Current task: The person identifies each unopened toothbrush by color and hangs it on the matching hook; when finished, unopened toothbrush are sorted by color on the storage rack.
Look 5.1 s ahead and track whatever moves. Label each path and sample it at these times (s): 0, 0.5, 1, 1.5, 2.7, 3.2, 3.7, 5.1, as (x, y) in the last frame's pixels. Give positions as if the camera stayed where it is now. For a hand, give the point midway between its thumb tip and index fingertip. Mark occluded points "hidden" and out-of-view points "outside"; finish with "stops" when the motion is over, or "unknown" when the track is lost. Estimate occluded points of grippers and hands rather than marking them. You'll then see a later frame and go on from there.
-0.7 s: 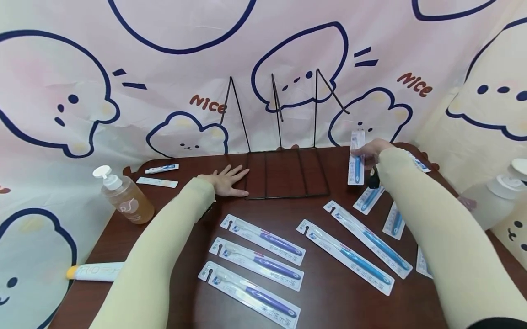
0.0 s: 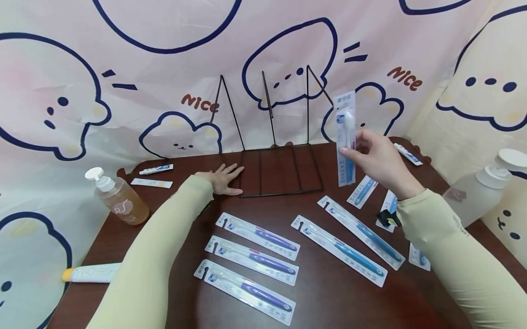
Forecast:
packaged blue toothbrush: (346, 138) (337, 139) (316, 114) (311, 102) stops
packaged blue toothbrush: (366, 186) (366, 186) (366, 186) (366, 186) (367, 184) (355, 175) hidden (338, 141)
right hand: (339, 145) (329, 143) (308, 112) (305, 102) (358, 177) (348, 172) unknown

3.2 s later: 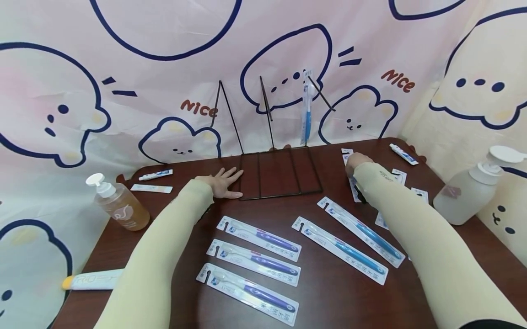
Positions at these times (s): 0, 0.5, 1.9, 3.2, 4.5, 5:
packaged blue toothbrush: (352, 175) hidden (337, 141) (319, 116) (309, 112) (309, 112)

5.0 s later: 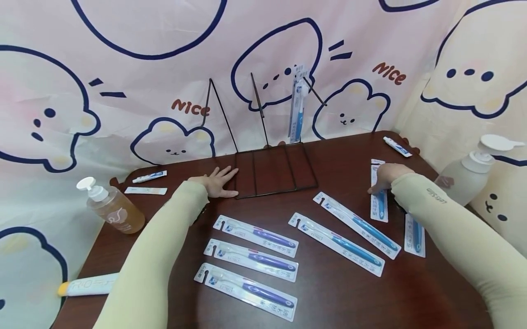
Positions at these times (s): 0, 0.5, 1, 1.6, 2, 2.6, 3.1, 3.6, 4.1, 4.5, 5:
packaged blue toothbrush: (379, 191) (360, 177) (357, 147) (341, 139) (331, 137) (313, 118) (312, 113) (305, 115) stops
packaged blue toothbrush: (415, 231) (415, 231) (415, 231) (415, 231) (415, 231) (415, 231) (415, 231) (415, 231) (415, 231) (424, 217) (415, 208)
right hand: (369, 188) (355, 176) (351, 152) (331, 147) (322, 142) (304, 122) (302, 114) (339, 140) (405, 206) (404, 213) (401, 202)

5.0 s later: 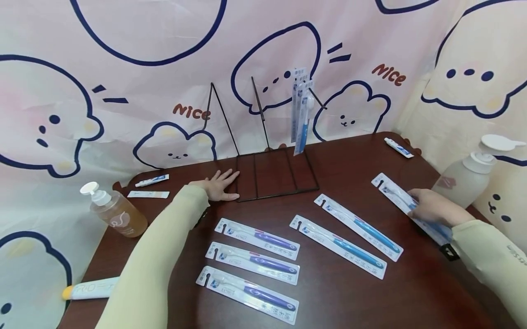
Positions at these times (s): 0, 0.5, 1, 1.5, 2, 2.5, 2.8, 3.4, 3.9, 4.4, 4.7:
packaged blue toothbrush: (413, 209) (399, 174) (350, 154) (329, 140) (316, 128) (309, 123) stops
packaged blue toothbrush: (358, 227) (358, 227) (358, 227) (358, 227) (358, 227) (358, 227) (358, 227) (358, 227) (360, 222) (370, 215) (369, 194)
right hand: (402, 203) (387, 178) (336, 158) (316, 143) (305, 130) (300, 126) (302, 133) (326, 188) (346, 217) (356, 212) (355, 191)

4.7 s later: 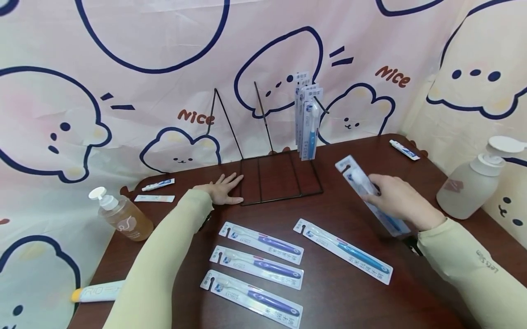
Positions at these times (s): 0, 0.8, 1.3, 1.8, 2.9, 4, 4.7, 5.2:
packaged blue toothbrush: (372, 197) (334, 149) (327, 145) (317, 131) (313, 130) stops
packaged blue toothbrush: (343, 250) (343, 250) (343, 250) (343, 250) (343, 250) (351, 245) (342, 171) (330, 150)
right hand: (359, 194) (324, 147) (317, 138) (307, 126) (314, 154) (335, 240) (333, 173) (322, 147)

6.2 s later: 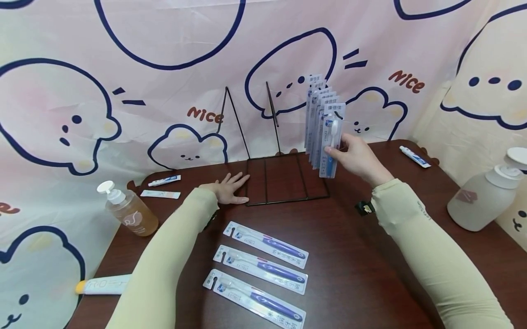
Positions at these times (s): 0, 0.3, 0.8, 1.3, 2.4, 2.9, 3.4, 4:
packaged purple toothbrush: (266, 245) (266, 245) (266, 245) (266, 244) (289, 189) (292, 164) (286, 156) (277, 131)
right hand: (320, 144) (319, 154) (313, 205) (264, 235) (288, 197) (285, 171) (278, 161) (270, 134)

